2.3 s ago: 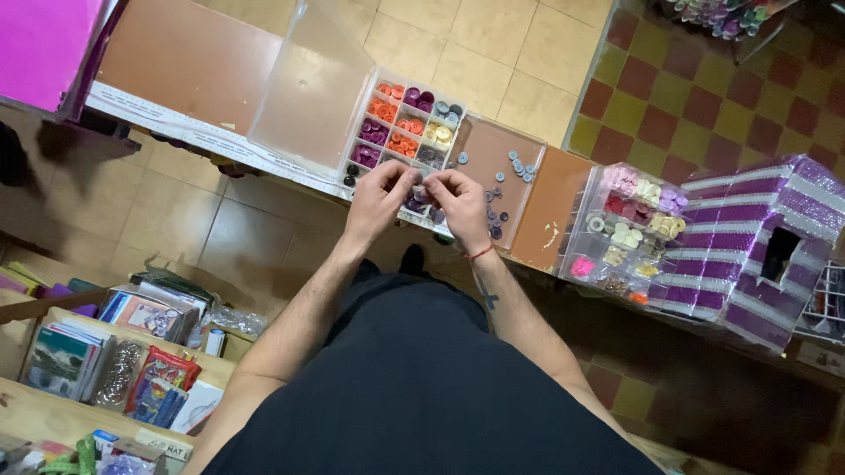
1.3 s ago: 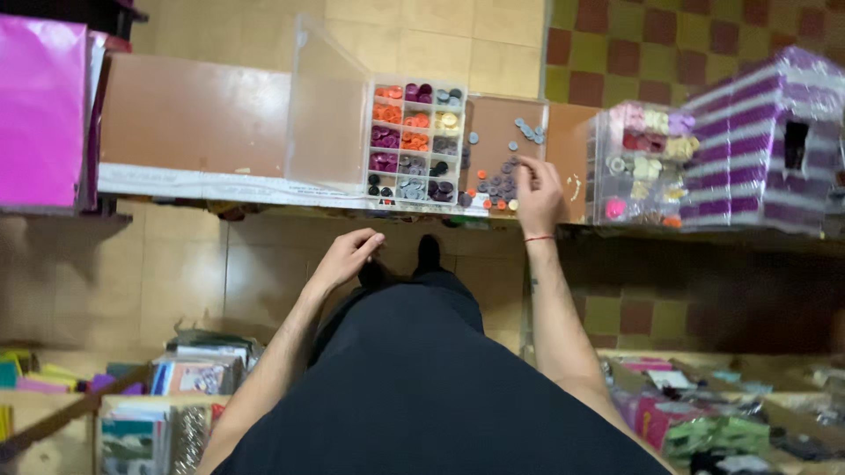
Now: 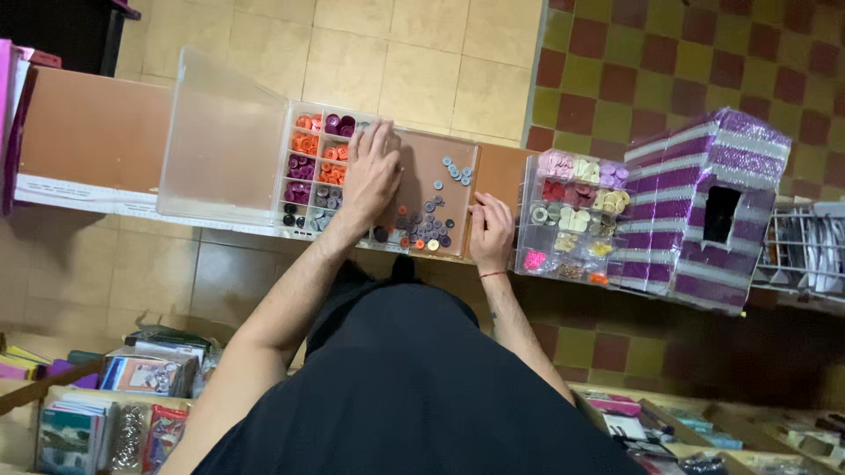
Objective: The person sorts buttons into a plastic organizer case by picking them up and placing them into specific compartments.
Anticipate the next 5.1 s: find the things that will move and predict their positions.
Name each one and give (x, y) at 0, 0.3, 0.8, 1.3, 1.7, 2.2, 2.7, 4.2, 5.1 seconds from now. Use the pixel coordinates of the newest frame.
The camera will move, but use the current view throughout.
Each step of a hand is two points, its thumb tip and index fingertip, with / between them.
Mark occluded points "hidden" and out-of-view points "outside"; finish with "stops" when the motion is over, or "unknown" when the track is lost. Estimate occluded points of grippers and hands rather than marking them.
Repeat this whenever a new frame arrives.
blue-gray button: hidden (413, 171) (397, 185) (353, 201) (312, 204) hidden hidden hidden hidden
small gray button: hidden hidden hidden hidden hidden hidden hidden (394, 195) (345, 181)
left hand: (401, 169)/(392, 167) (413, 175)/(411, 152) (395, 190)/(393, 178) (355, 201)/(358, 205) (306, 206)/(309, 205) (315, 213)/(317, 206) (366, 251)/(378, 245) (393, 197)/(391, 189) (262, 270)/(258, 275)
right hand: (475, 207)/(469, 211) (476, 206)/(469, 210) (476, 203)/(468, 209) (472, 203)/(467, 208) (468, 204)/(464, 208) (467, 213)/(464, 209) (477, 227)/(476, 215) (395, 206)/(393, 194) (350, 184)/(351, 175)

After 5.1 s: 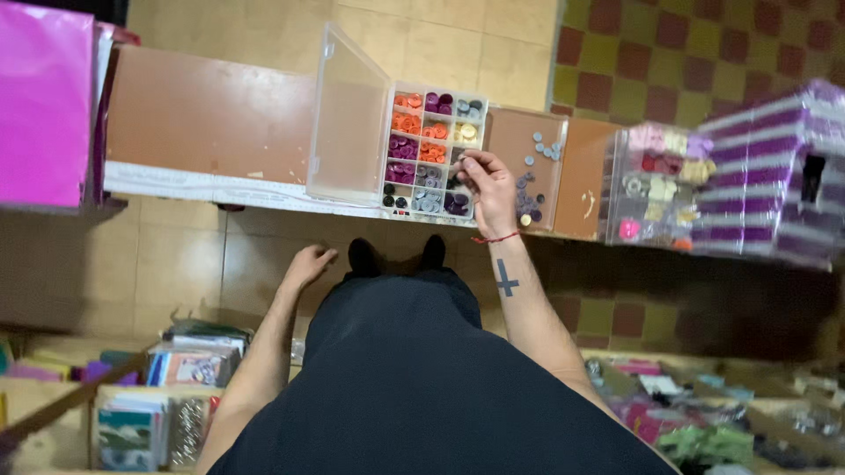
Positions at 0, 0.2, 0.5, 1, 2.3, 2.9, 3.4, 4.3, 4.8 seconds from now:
left hand: (342, 253)/(334, 258) (320, 266)/(317, 273) (317, 259)/(314, 267) (326, 249)/(325, 251) (351, 242)/(350, 246) (470, 221)/(466, 229) (528, 162)/(529, 158) (538, 158)/(543, 153) (531, 165)/(536, 166)
right hand: (467, 161)/(467, 152) (493, 172)/(500, 164) (462, 169)/(491, 140) (474, 175)/(497, 147) (566, 149)/(575, 130) (569, 172)/(567, 160) (569, 173)/(567, 160) (578, 168)/(578, 156) (531, 168)/(538, 150)

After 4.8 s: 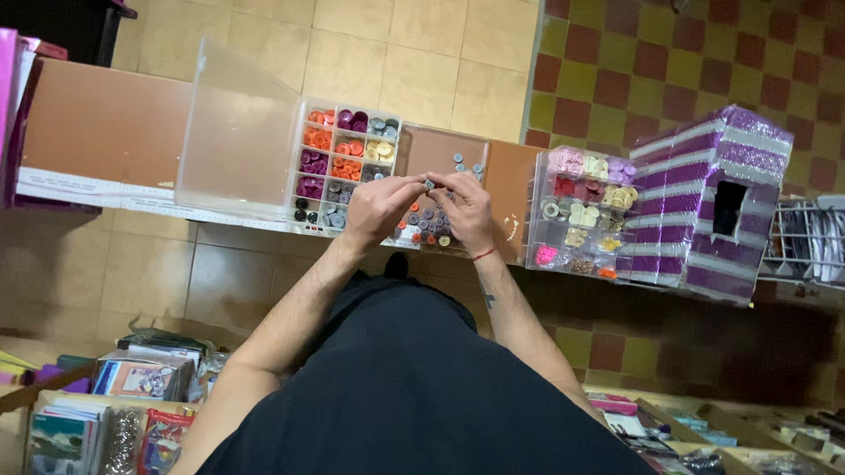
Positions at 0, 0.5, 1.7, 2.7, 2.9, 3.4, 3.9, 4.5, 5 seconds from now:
light blue button: (428, 185) (397, 176) hidden hidden hidden hidden hidden hidden hidden
purple-gray button: (401, 182) (401, 182) (401, 182) hidden hidden (444, 189) (437, 202) (427, 204) (422, 198)
left hand: (420, 188)/(425, 189) (339, 222)/(344, 239) (375, 241)/(379, 236) (402, 183)/(404, 184) (428, 194)/(431, 185) (436, 188)/(436, 178) (431, 208)/(434, 205) (423, 213)/(412, 193) (366, 272)/(368, 278)
right hand: (425, 191)/(428, 173) (389, 182)/(400, 169) (482, 203)/(480, 195) (484, 208)/(479, 199) (482, 210)/(479, 200) (493, 210)/(491, 198) (429, 213)/(434, 191) (430, 205)/(429, 199) (427, 199)/(436, 200)

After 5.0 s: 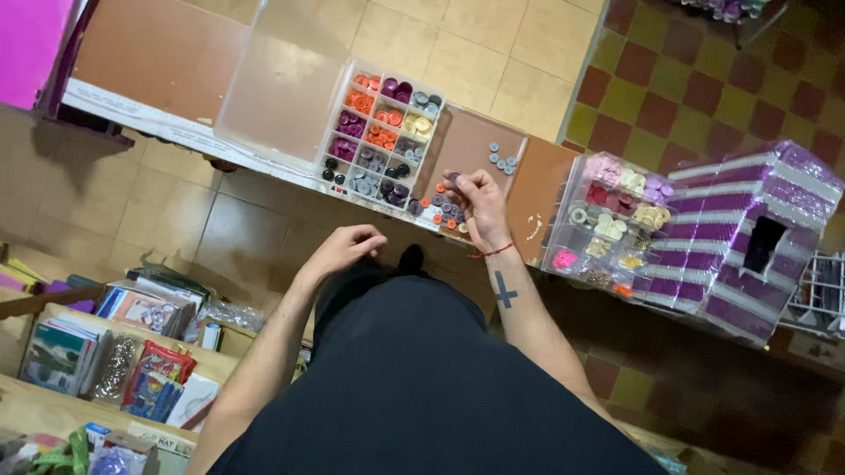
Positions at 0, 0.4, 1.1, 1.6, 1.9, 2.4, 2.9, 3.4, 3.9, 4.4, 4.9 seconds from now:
dark gray button: hidden hidden (460, 178) (460, 178) (460, 178) (461, 181) (455, 178) (454, 185) (453, 185) (439, 185) (439, 179)
left hand: (384, 240)/(385, 247) (331, 240)/(333, 237) (292, 245)/(292, 248) (278, 218)/(283, 220) (292, 221)/(291, 223) (333, 228)/(333, 234) (439, 184)/(446, 171) (448, 187)/(449, 181) (442, 186)/(447, 188) (430, 186)/(432, 178) (388, 220)/(385, 230)
right hand: (458, 179)/(467, 182) (407, 176)/(426, 135) (360, 163)/(386, 119) (492, 185)/(501, 174) (464, 185)/(466, 174) (455, 189)/(461, 180) (459, 181)/(464, 171) (458, 187)/(461, 178) (448, 190)/(452, 170) (435, 192)/(440, 170) (433, 188)/(441, 165)

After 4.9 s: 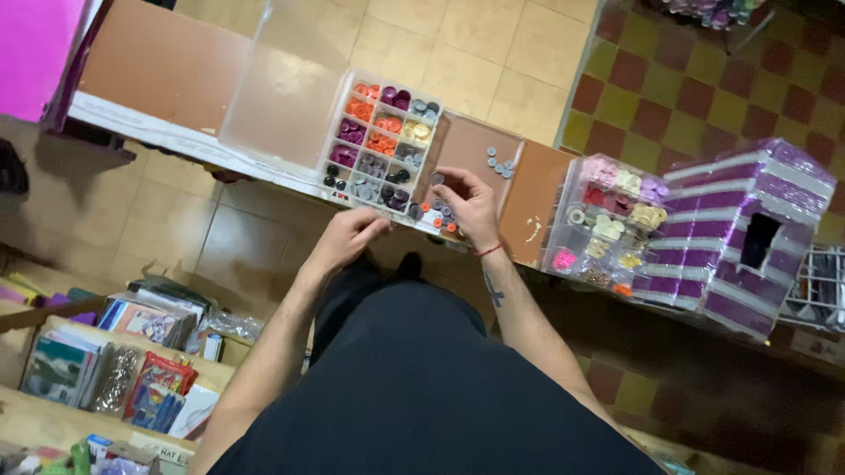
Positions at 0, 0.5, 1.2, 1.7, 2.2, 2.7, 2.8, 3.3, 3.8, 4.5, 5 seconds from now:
dark gray button: (437, 179) (392, 171) hidden hidden hidden hidden hidden hidden hidden hidden hidden
purple-gray button: hidden (474, 185) (474, 185) (474, 185) hidden hidden hidden (483, 181) (488, 191) (469, 188) (423, 176)
left hand: (388, 220)/(385, 230) (329, 243)/(329, 254) (302, 233)/(303, 246) (374, 230)/(373, 239) (477, 189)/(480, 188) (472, 191)/(475, 190) (467, 190)/(471, 188) (485, 182)/(484, 174) (483, 187)/(479, 176) (452, 187)/(459, 178) (375, 244)/(378, 240)
right hand: (432, 188)/(439, 166) (398, 172)/(392, 173) (483, 166)/(471, 173) (513, 201)/(515, 193) (513, 205)/(511, 196) (515, 204)/(513, 194) (515, 203)/(513, 194) (522, 206)/(522, 193) (479, 202)/(492, 183) (470, 191)/(465, 189) (422, 181)/(425, 175)

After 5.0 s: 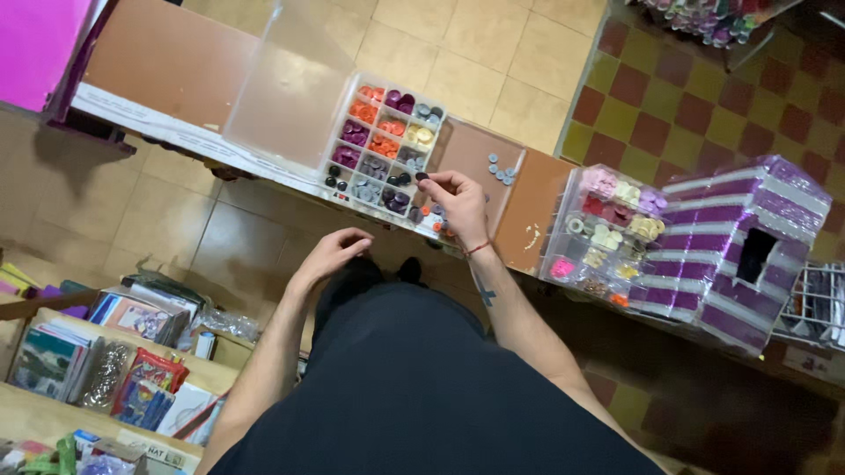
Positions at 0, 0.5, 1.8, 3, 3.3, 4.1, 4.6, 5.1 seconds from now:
purple-gray button: hidden hidden hidden (465, 203) (468, 206) (458, 216) (420, 204) (399, 180)
left hand: (371, 242)/(375, 240) (316, 249)/(319, 248) (309, 240)/(302, 244) (460, 204)/(460, 196) (463, 206)/(463, 197) (448, 220)/(456, 222) (402, 224)/(404, 220) (306, 248)/(309, 253)
right hand: (420, 181)/(423, 175) (387, 184)/(388, 184) (464, 203)/(465, 197) (465, 206)/(471, 195) (468, 207)/(472, 197) (450, 223)/(454, 200) (421, 207)/(421, 203) (399, 182)/(396, 181)

